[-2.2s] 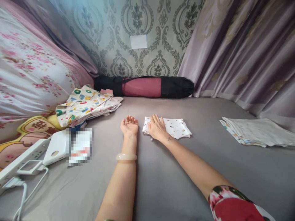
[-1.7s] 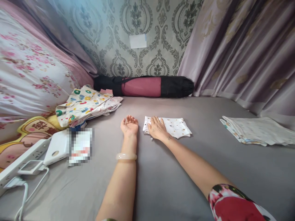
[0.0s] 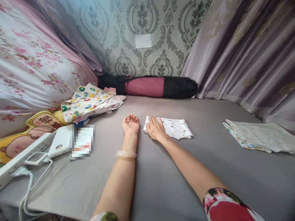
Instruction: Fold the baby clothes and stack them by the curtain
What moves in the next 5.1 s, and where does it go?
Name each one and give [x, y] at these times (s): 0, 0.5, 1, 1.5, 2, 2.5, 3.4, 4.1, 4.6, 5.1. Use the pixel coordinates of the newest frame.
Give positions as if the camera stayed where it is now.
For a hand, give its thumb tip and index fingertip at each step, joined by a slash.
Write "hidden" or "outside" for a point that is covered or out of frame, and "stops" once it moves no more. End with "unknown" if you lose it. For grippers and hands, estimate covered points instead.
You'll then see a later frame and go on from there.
left hand: [128, 117]/[130, 116] [128, 117]/[130, 116] [129, 117]/[131, 116] [130, 117]/[132, 115] [130, 117]/[132, 115] [130, 117]/[133, 115] [138, 114]/[139, 115] [145, 122]/[143, 123] [146, 122]/[145, 124] [151, 121]/[148, 123]
right hand: [147, 124]/[149, 118] [157, 123]/[157, 118] [160, 122]/[160, 117] unknown

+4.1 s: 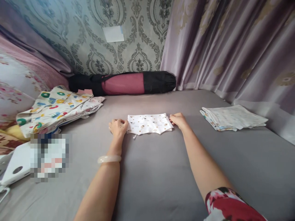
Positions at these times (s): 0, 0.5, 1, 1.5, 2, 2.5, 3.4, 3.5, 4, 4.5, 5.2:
folded white baby garment with tiny print: [149, 124] [149, 124] [149, 124] [157, 121] [198, 118] [235, 112] [235, 116] [235, 116] [230, 117] stops
left hand: [126, 121]/[123, 123] [128, 121]/[126, 123] [132, 119]/[130, 122] [140, 112]/[137, 115] [183, 111]/[179, 113] [218, 109]/[216, 111] [221, 113]/[219, 115] [220, 115]/[218, 116] [164, 113]/[161, 112] [151, 113]/[147, 111] [150, 113]/[147, 111]
right hand: [169, 116]/[169, 120] [167, 116]/[170, 122] [166, 118]/[170, 122] [174, 118]/[173, 119] [213, 114]/[213, 115] [251, 109]/[250, 105] [253, 113]/[252, 109] [251, 114]/[251, 110] [246, 116]/[248, 111] [240, 108]/[239, 107] [237, 107]/[235, 109]

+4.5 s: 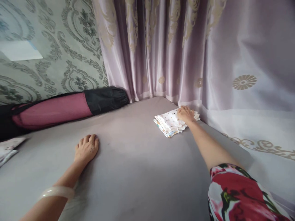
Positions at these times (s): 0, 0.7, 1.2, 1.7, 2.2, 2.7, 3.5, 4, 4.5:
left hand: [98, 139]/[97, 136] [97, 139]/[96, 136] [97, 139]/[96, 136] [97, 139]/[96, 136] [97, 139]/[96, 136] [97, 139]/[96, 137] [97, 138]/[96, 137] [90, 140]/[95, 135] [48, 148]/[52, 141]
right hand: [179, 109]/[180, 108] [178, 109]/[178, 109] [167, 113]/[172, 111] [161, 115]/[162, 111] [159, 122]/[156, 116] [156, 123]/[156, 115] [121, 143]/[120, 135] [94, 156]/[98, 145] [93, 156]/[97, 145]

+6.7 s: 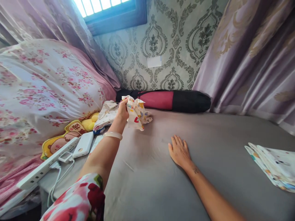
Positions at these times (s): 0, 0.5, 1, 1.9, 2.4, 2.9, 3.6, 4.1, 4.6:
white baby shirt with colorful letters: [137, 113] [162, 131] [174, 145] [181, 140] [184, 142] [187, 146] [180, 143] [178, 140] [180, 128]
left hand: [130, 96]/[129, 100] [147, 96]/[154, 106] unknown
right hand: [171, 145]/[172, 138] [180, 137]/[180, 134] [185, 133]/[174, 142] [208, 127]/[206, 125] [211, 128]/[208, 127] [203, 129]/[201, 130] [204, 129]/[201, 129] [208, 124]/[205, 122] [230, 95]/[232, 95]

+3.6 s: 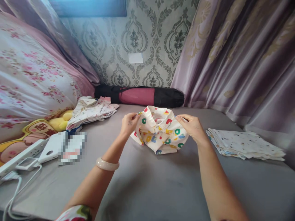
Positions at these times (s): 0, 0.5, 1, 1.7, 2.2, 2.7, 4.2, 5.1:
white baby shirt with colorful letters: [159, 131] [156, 128] [157, 117] [161, 109] [165, 104] [162, 107] [161, 107] [142, 154]
left hand: [141, 116]/[141, 118] [126, 107]/[127, 107] [124, 77]/[121, 78] [139, 78]/[137, 81] [141, 76]/[137, 78] [134, 71]/[133, 75] [136, 71]/[137, 74] unknown
right hand: [176, 117]/[175, 118] [177, 111]/[176, 110] [189, 87]/[191, 88] [193, 83]/[191, 84] [188, 81]/[187, 83] [197, 79]/[191, 83] [190, 71]/[187, 76] unknown

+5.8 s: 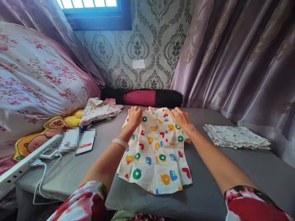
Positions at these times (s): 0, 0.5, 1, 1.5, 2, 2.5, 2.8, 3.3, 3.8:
white baby shirt with colorful letters: [156, 149] [157, 148] [157, 141] [157, 142] [157, 141] [156, 141] [156, 139] stops
left hand: [142, 111]/[142, 112] [142, 117]/[143, 118] [143, 113]/[144, 114] [149, 114]/[148, 115] [149, 114]/[147, 115] [137, 114]/[133, 116] [132, 117]/[129, 118] [133, 118]/[129, 120] [130, 118]/[131, 119]
right hand: [172, 112]/[172, 114] [169, 118]/[169, 121] [167, 114]/[167, 117] [164, 114]/[164, 116] [164, 115]/[165, 116] [177, 118]/[176, 121] [177, 119]/[177, 120] [181, 119]/[183, 121] [183, 120]/[182, 120]

